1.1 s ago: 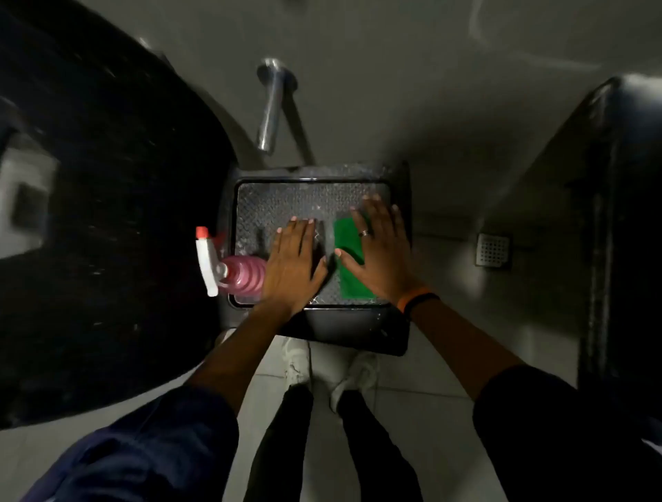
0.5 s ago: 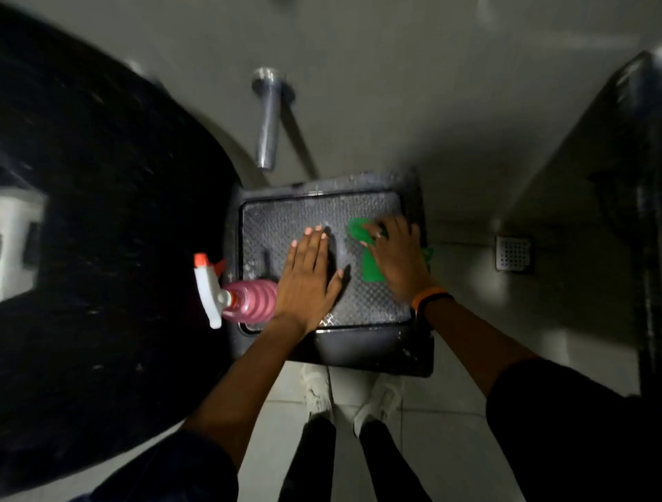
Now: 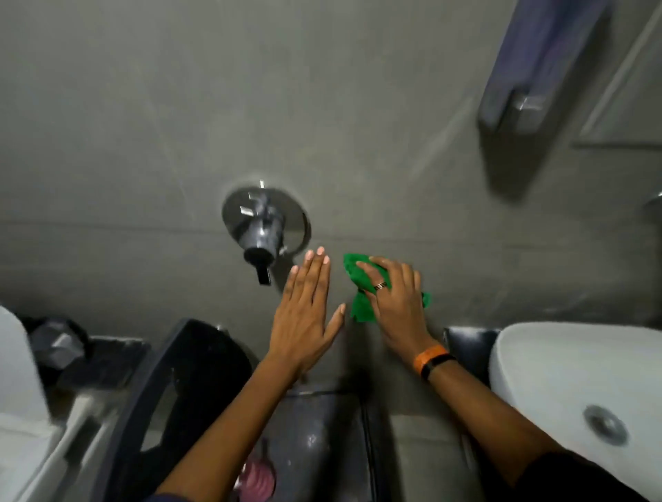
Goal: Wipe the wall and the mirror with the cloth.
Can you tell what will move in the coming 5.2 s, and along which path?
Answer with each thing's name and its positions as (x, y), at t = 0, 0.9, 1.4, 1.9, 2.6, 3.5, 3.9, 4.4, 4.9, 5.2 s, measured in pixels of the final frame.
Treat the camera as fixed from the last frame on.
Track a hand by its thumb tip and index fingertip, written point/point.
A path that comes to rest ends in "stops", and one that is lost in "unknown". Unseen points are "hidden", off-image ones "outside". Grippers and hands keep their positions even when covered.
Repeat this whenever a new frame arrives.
green cloth: (379, 289) hidden outside hidden hidden outside outside outside outside outside

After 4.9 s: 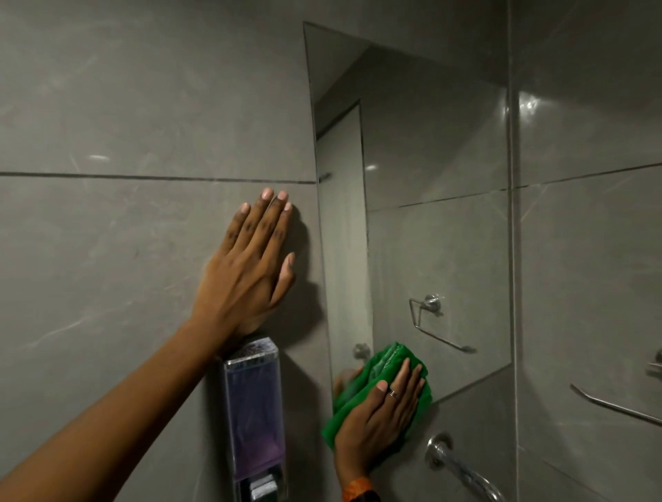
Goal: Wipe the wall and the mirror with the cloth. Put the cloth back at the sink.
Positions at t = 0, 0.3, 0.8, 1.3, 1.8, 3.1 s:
green cloth: (379, 398) (378, 315) (344, 136) (303, 64) (74, 188) outside
left hand: (289, 252)/(280, 199) (292, 256)/(282, 204) (257, 203)/(242, 150) (156, 139)/(127, 76) outside outside
right hand: (385, 382)/(405, 364) (384, 276)/(410, 267) (336, 82)/(371, 74) (287, 4)/outside (30, 154)/(16, 110) outside

